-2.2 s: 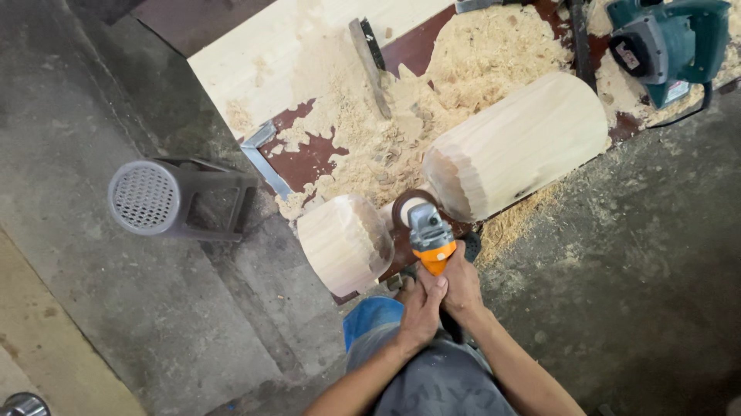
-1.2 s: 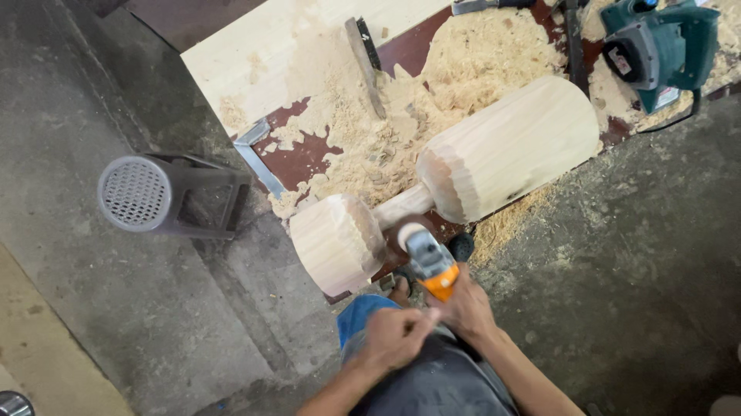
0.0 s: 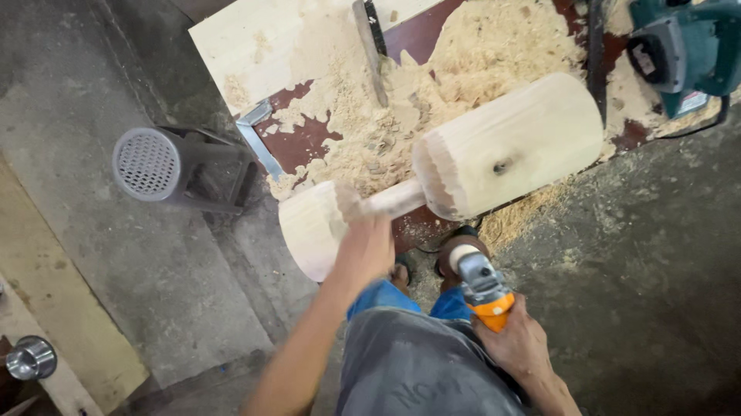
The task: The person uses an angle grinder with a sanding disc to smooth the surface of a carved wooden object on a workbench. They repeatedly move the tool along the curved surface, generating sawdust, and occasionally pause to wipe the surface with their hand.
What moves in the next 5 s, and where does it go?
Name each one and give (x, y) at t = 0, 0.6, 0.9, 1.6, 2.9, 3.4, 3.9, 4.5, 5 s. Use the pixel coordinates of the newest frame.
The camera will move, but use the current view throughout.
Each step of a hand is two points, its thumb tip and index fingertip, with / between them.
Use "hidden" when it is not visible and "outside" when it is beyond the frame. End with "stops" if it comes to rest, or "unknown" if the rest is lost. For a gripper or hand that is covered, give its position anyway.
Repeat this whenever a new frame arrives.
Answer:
orange and grey angle grinder: (490, 298) (412, 242) (411, 241) (407, 241) (405, 237) (402, 230) (403, 220) (406, 213) (415, 233)
left hand: (388, 235)/(386, 225) (414, 270)/(427, 265) (414, 269)/(422, 258) (409, 273)/(417, 261) (409, 264)/(430, 260) (407, 256)/(433, 257) (404, 243)/(432, 248) (404, 233)/(438, 239) (416, 262)/(433, 260)
right hand: (474, 318)/(511, 297) (395, 263)/(429, 246) (397, 262)/(430, 245) (394, 264)/(428, 248) (397, 261)/(428, 241) (390, 255)/(426, 233) (396, 245)/(436, 217) (398, 236)/(437, 213) (403, 259)/(442, 235)

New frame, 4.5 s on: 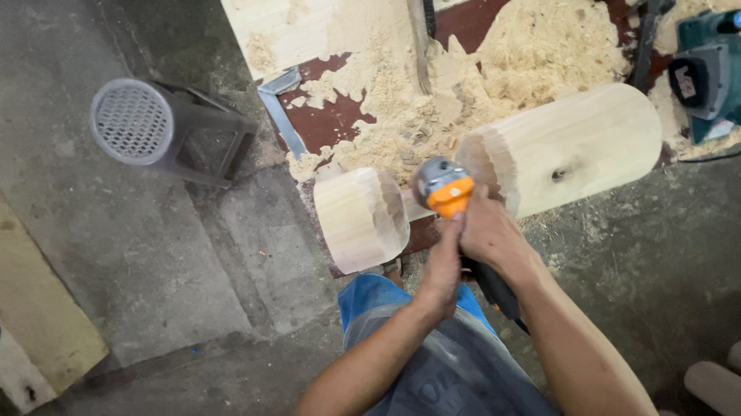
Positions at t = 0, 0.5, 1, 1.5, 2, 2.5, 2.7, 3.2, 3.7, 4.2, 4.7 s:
orange and grey angle grinder: (450, 196) (453, 217) (450, 234) (451, 221) (448, 209) (448, 218) (446, 226) (451, 226) (450, 234) (451, 229) (459, 219)
left hand: (453, 219)/(480, 226) (456, 249)/(467, 247) (454, 264)/(457, 250) (456, 249)/(464, 248) (452, 238)/(470, 242) (453, 249)/(461, 248) (451, 256)/(458, 246) (453, 260)/(456, 251) (454, 264)/(453, 250) (453, 262)/(460, 254) (456, 251)/(454, 239)
right hand: (441, 220)/(481, 198) (440, 245)/(480, 222) (441, 257)/(472, 239) (443, 244)/(476, 228) (438, 237)/(473, 218) (440, 244)/(474, 226) (439, 250)/(472, 231) (440, 251)/(471, 235) (438, 254)/(470, 233) (440, 250)/(472, 233) (442, 244)/(479, 231)

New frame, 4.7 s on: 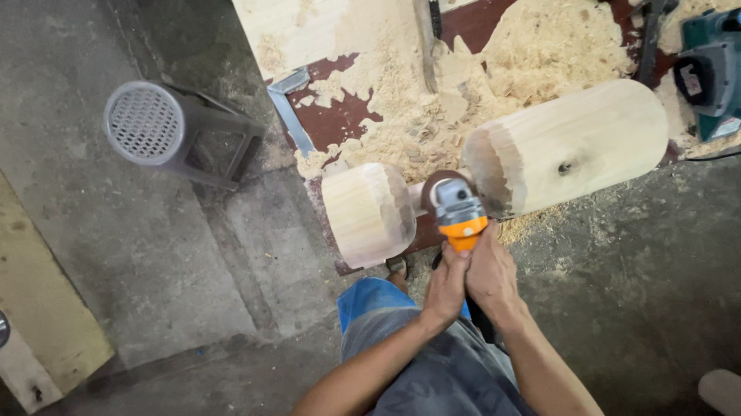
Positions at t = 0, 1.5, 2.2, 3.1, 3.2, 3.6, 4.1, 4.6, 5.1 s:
orange and grey angle grinder: (462, 221) (459, 194) (460, 227) (460, 228) (464, 223) (482, 274) (529, 303) (517, 291) (457, 218)
carved dumbbell-shaped wooden piece: (514, 163) (514, 163) (514, 163) (514, 163) (514, 163) (514, 163) (500, 151) (514, 158) (514, 158)
left hand: (460, 253)/(457, 242) (468, 226)/(487, 231) (470, 259)/(471, 251) (466, 258)/(463, 248) (469, 254)/(466, 250) (425, 237)/(421, 240) (422, 199)/(424, 164) (421, 209)/(418, 201) (465, 253)/(470, 243)
right hand: (446, 246)/(482, 233) (452, 219)/(475, 201) (445, 251)/(483, 231) (445, 248)/(477, 232) (445, 246)/(477, 232) (467, 291)/(507, 267) (508, 317)/(542, 306) (498, 307)/(534, 290) (440, 243)/(479, 225)

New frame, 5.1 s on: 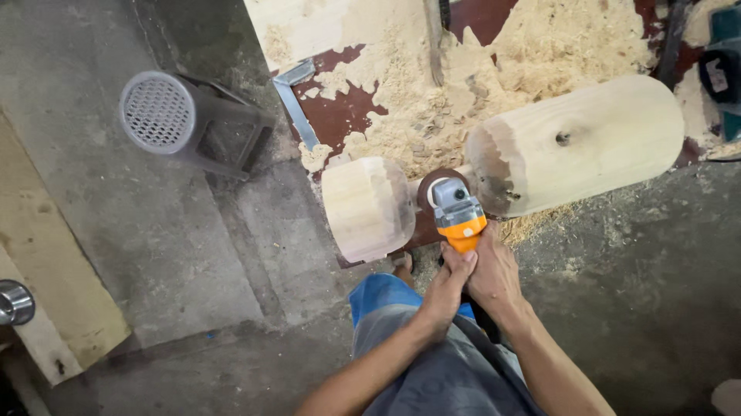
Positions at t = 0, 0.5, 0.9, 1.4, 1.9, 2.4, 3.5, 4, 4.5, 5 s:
orange and grey angle grinder: (461, 221) (463, 223) (461, 217) (455, 207) (453, 215) (458, 216) (466, 213) (460, 201) (465, 223) (466, 244)
left hand: (468, 257)/(474, 247) (463, 253)/(474, 254) (459, 244)/(471, 242) (457, 233)/(478, 237) (454, 242)/(471, 248) (454, 244)/(460, 237) (464, 242)/(471, 246) (463, 228)/(483, 238) (466, 249)/(474, 242) (470, 271)/(476, 253)
right hand: (443, 246)/(483, 229) (445, 246)/(485, 231) (442, 237)/(480, 228) (441, 231)/(481, 216) (444, 236)/(481, 224) (451, 238)/(482, 228) (453, 236)/(489, 227) (450, 225)/(490, 208) (454, 242)/(486, 231) (450, 264)/(485, 247)

